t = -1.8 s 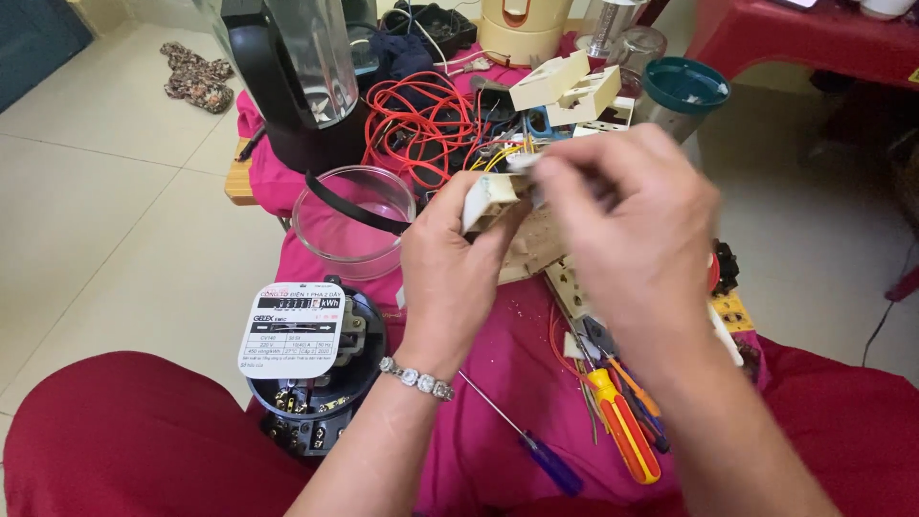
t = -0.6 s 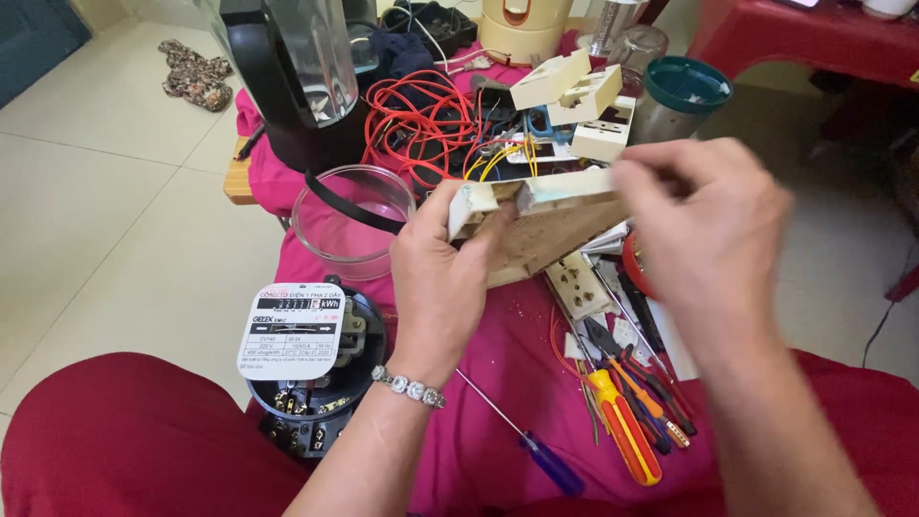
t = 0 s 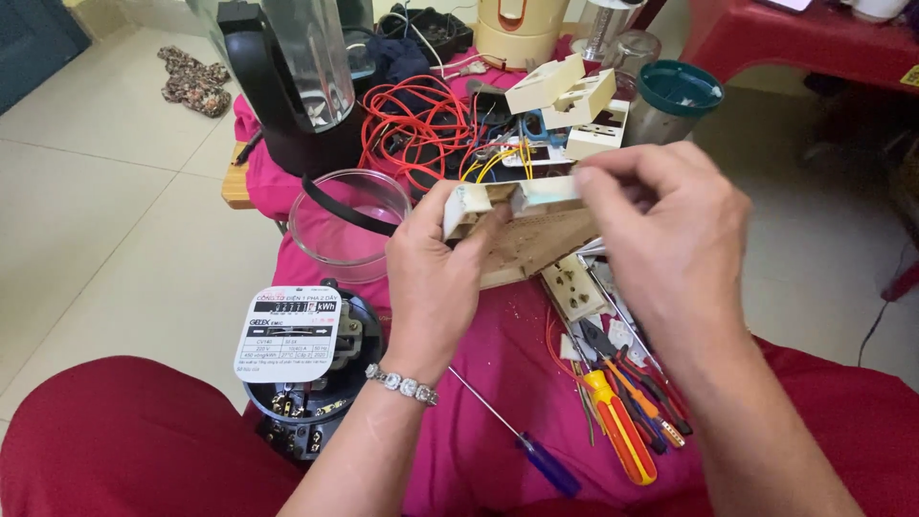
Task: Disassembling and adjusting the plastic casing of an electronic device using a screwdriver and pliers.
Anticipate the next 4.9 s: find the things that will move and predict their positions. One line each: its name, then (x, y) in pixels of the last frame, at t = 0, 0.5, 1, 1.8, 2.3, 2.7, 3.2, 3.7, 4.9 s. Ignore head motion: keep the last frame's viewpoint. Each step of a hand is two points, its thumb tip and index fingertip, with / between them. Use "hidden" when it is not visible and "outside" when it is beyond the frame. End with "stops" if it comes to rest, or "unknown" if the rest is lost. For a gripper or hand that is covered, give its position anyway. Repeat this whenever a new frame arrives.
cream perforated plastic panel: (543, 233) (515, 239) (492, 247) (490, 242) (497, 246) (504, 251) (577, 234) (580, 263) (546, 338)
blue-handled screwdriver: (514, 431) (514, 431) (514, 431) (514, 431) (501, 414) (676, 406) (770, 347) (796, 428) outside
small grey-white cleaning wad: (579, 177) (529, 184) (535, 253) (540, 314) (534, 330) (534, 330) (534, 330) hidden hidden
left hand: (504, 214)/(488, 205) (496, 215)/(484, 207) (486, 236)/(484, 199) (433, 221)/(400, 155) (441, 249)/(422, 219) (441, 216)/(430, 182) (522, 176)/(524, 149) (548, 164)/(501, 69) (542, 379)/(555, 379)
right hand: (592, 175)/(591, 167) (546, 177)/(541, 171) (484, 201)/(476, 187) (550, 333)/(544, 310) (498, 409)/(504, 408) (626, 375)/(629, 397) (769, 259)/(680, 229) (669, 311)/(654, 286) (626, 429)/(625, 397)

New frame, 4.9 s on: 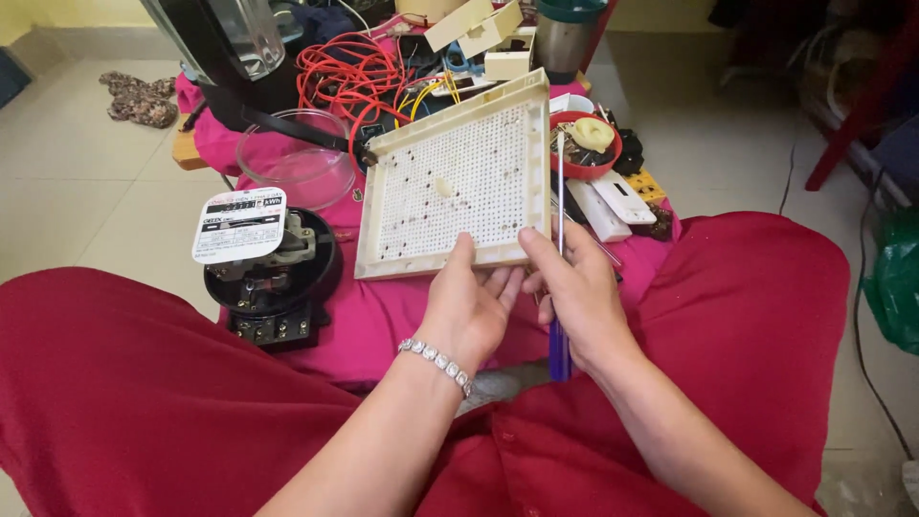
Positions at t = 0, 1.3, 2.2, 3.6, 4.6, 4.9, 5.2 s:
cream perforated plastic panel: (457, 184) (494, 209) (496, 219) (492, 215) (488, 220) stops
blue-handled screwdriver: (560, 258) (616, 305) (628, 323) (624, 329) stops
left hand: (461, 223)/(483, 239) (585, 249)/(555, 202) (574, 255)/(559, 221) (574, 252)/(556, 221) stops
right hand: (523, 229)/(534, 226) (593, 274)/(581, 287) (595, 294)/(601, 259) (593, 312)/(592, 273) stops

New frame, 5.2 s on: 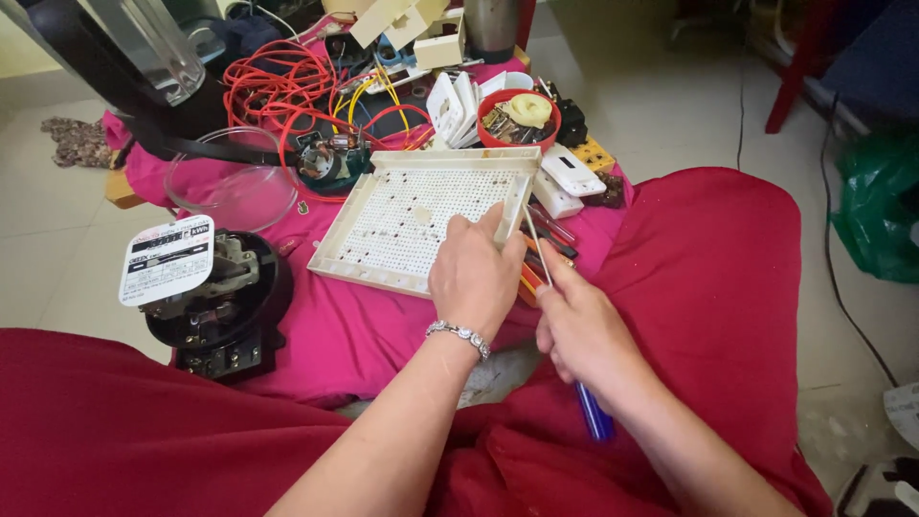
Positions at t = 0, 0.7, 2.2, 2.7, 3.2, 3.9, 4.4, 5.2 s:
blue-handled screwdriver: (560, 313) (557, 303) (571, 298) (569, 303) (572, 299) (568, 302) (569, 304) (567, 311)
right hand: (546, 295)/(541, 254) (542, 279)/(533, 238) (557, 271)/(552, 232) (555, 278)/(548, 237) (556, 273)/(548, 233) (553, 277)/(545, 236) (551, 280)/(542, 240) (550, 287)/(540, 245)

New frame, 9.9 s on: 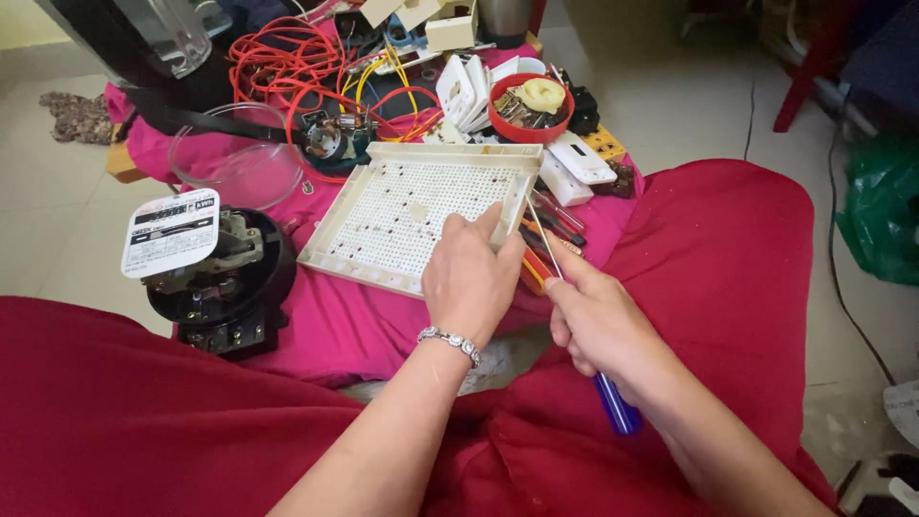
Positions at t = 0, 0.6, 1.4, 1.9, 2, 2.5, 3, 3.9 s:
cream perforated plastic panel: (419, 214) (420, 214) (424, 218) (401, 195) (399, 194) (387, 177) (391, 191) (400, 199)
blue-handled screwdriver: (574, 312) (578, 319) (571, 277) (554, 267) (559, 250) (516, 278) stops
left hand: (510, 240)/(494, 210) (511, 240)/(496, 211) (512, 241)/(496, 213) (477, 200)/(469, 178) (474, 198)/(467, 176) (421, 150)/(418, 143) (443, 175)/(434, 153) (462, 195)/(459, 180)
right hand: (556, 284)/(545, 241) (555, 288)/(545, 246) (554, 244)/(549, 214) (549, 250)/(548, 242) (557, 244)/(558, 229) (476, 225)/(476, 221) (434, 218)/(438, 216) (492, 171)/(497, 157)

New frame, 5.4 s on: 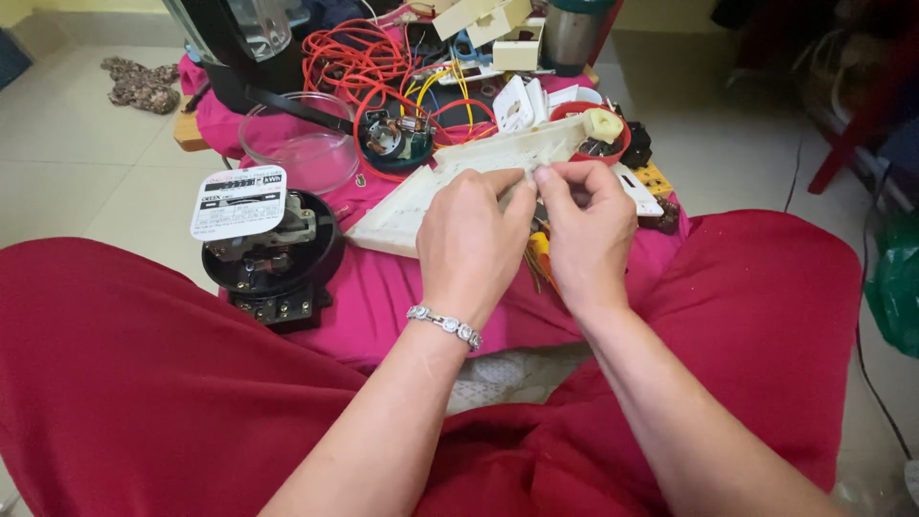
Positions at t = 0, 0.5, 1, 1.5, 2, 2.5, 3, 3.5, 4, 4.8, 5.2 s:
small grey-white cleaning wad: (536, 171) (538, 176) (618, 166) (581, 165) (581, 165) (576, 167) (569, 166) (550, 185) (532, 196) (568, 173) (542, 197)
left hand: (520, 186)/(518, 175) (525, 192)/(520, 182) (529, 198)/(520, 186) (526, 204)/(521, 193) (528, 205)/(519, 193) (531, 207)/(521, 195) (528, 210)/(521, 197) stops
right hand: (539, 178)/(544, 174) (544, 182)/(547, 181) (636, 158)/(638, 160) (588, 157)/(593, 155) (587, 150)/(593, 152) (581, 158)/(586, 161) (572, 165)/(577, 162) (556, 182)/(558, 183) (542, 198)/(541, 196) (568, 181)/(580, 165) (544, 197)/(549, 191)

